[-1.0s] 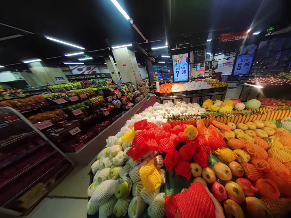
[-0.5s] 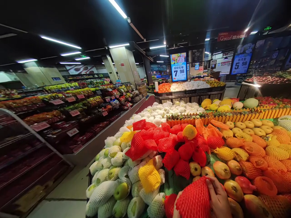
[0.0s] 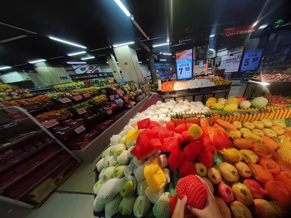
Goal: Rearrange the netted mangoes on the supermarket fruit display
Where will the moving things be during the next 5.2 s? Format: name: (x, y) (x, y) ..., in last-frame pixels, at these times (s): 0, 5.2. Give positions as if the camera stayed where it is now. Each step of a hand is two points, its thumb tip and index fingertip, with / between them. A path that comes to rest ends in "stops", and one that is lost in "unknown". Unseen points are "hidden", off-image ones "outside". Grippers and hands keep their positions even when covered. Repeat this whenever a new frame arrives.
mango in red foam net: (191, 191) (177, 181)

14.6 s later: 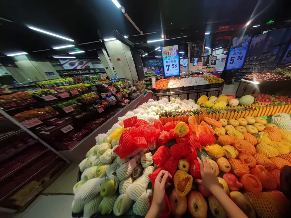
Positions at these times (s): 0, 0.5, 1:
left hand: (168, 172)/(169, 177) (158, 155)/(153, 151) (130, 153)/(127, 152)
right hand: (198, 178)/(198, 160) (221, 202)/(228, 186) (222, 201)/(226, 186)

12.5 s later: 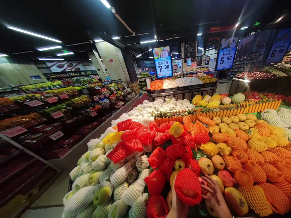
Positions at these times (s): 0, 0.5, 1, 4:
red foam net sleeve: (188, 185) (201, 184) (206, 190) (235, 190)
large red-yellow mango: (188, 191) (202, 187) (206, 192) (194, 199)
left hand: (176, 181)/(187, 177) (186, 173)/(190, 173) (188, 181)/(190, 187) (205, 190)/(196, 181)

